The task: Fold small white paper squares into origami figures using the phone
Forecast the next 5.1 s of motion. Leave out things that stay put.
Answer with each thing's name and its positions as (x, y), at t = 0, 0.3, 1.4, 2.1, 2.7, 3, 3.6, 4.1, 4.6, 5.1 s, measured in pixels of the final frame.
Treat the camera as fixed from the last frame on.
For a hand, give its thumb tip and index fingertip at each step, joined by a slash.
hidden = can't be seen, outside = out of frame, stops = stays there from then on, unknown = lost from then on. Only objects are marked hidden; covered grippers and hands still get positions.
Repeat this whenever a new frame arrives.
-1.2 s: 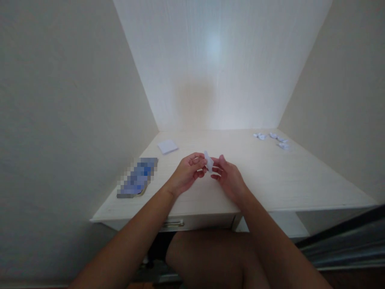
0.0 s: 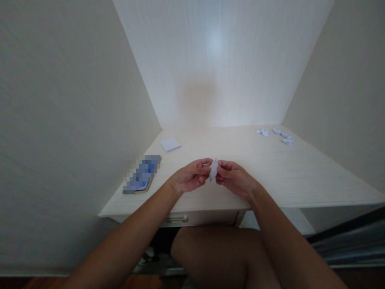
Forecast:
left hand: (211, 171)/(213, 165) (212, 169)/(214, 164) (213, 170)/(214, 166) (215, 165)/(213, 162) (217, 167)/(217, 163) stops
right hand: (217, 168)/(217, 173) (218, 169)/(217, 172) (218, 173)/(216, 173) (216, 164)/(218, 168) (218, 160)/(219, 166) (218, 160)/(220, 167) (216, 162)/(218, 166) (219, 167)/(220, 168) stops

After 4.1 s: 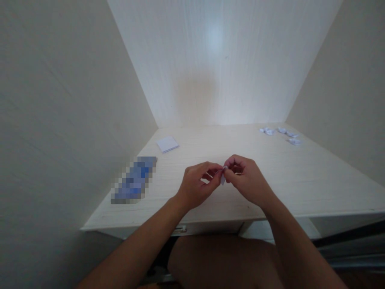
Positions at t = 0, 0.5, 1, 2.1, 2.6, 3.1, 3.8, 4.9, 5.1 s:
small folded white paper: (223, 174) (222, 174) (223, 174) (218, 180) (220, 178) (220, 176) (221, 171) stops
left hand: (222, 174)/(223, 171) (220, 173)/(221, 171) (221, 173)/(222, 172) (221, 173)/(219, 179) (221, 171)/(220, 177) (220, 171)/(219, 170) (221, 177)/(216, 166) stops
right hand: (223, 172)/(224, 173) (222, 171)/(225, 173) (222, 170)/(225, 173) (220, 176)/(222, 180) (221, 170)/(224, 178) (220, 166)/(223, 174) (223, 164)/(225, 162) (218, 180)/(218, 164) (217, 180)/(217, 165)

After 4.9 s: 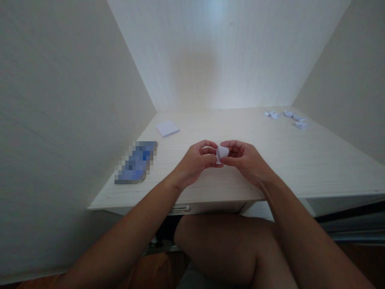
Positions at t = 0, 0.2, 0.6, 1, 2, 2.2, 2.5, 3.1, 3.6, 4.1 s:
right hand: (221, 162)/(220, 147) (220, 163)/(220, 148) (221, 162)/(220, 150) (220, 162)/(220, 152) (220, 158)/(218, 150) (221, 154)/(217, 147) (221, 150)/(217, 145) (220, 156)/(216, 143) (221, 149)/(216, 143) (225, 147)/(220, 144)

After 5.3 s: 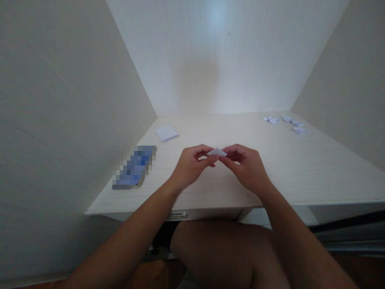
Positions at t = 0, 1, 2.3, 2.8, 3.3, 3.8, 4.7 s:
small folded white paper: (217, 153) (217, 158) (225, 157) (215, 156) (216, 160) stops
left hand: (220, 158)/(219, 155) (221, 166)/(217, 153) (224, 160)/(221, 157) (216, 151)/(215, 155) (217, 155)/(217, 158) (219, 159)/(219, 162) (219, 161)/(217, 167)
right hand: (219, 158)/(220, 155) (219, 155)/(219, 157) (226, 149)/(226, 152) (220, 154)/(219, 157) (221, 157)/(219, 161) (225, 154)/(223, 158) (222, 155)/(220, 160)

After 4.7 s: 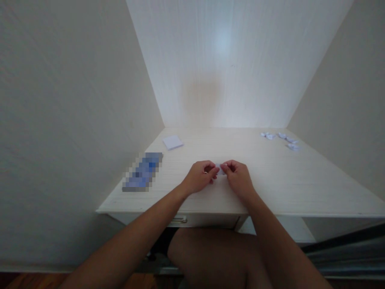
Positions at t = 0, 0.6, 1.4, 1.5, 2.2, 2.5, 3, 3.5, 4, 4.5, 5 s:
small folded white paper: (220, 170) (221, 166) (235, 271) outside hidden hidden outside outside (209, 274) (213, 281) (212, 285)
left hand: (219, 170)/(217, 176) (220, 169)/(219, 173) (225, 287)/(231, 258) outside unknown
right hand: (222, 165)/(221, 170) (223, 162)/(222, 168) outside/(237, 280) outside unknown

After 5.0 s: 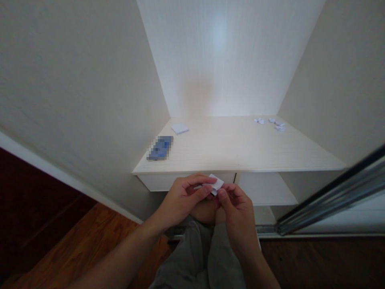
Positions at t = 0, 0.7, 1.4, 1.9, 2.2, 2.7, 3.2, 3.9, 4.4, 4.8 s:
small folded white paper: (215, 185) (212, 192) (214, 184) (216, 184) (216, 179) (216, 177) (215, 175) (215, 178) (213, 178) (210, 182)
left hand: (213, 188)/(218, 182) (208, 201)/(214, 193) (210, 187)/(209, 183) (210, 189)/(211, 185) (209, 183)/(208, 181) (213, 180)/(211, 174) (211, 175)/(208, 173) (215, 177)/(212, 171) (213, 179)/(211, 178) (211, 178)/(214, 177)
right hand: (218, 189)/(217, 191) (222, 202)/(214, 199) (220, 191)/(218, 190) (223, 193)/(219, 190) (222, 188)/(222, 185) (221, 179)/(227, 176) (219, 174)/(226, 170) (220, 178)/(221, 173) (217, 179)/(219, 175) (214, 183)/(215, 179)

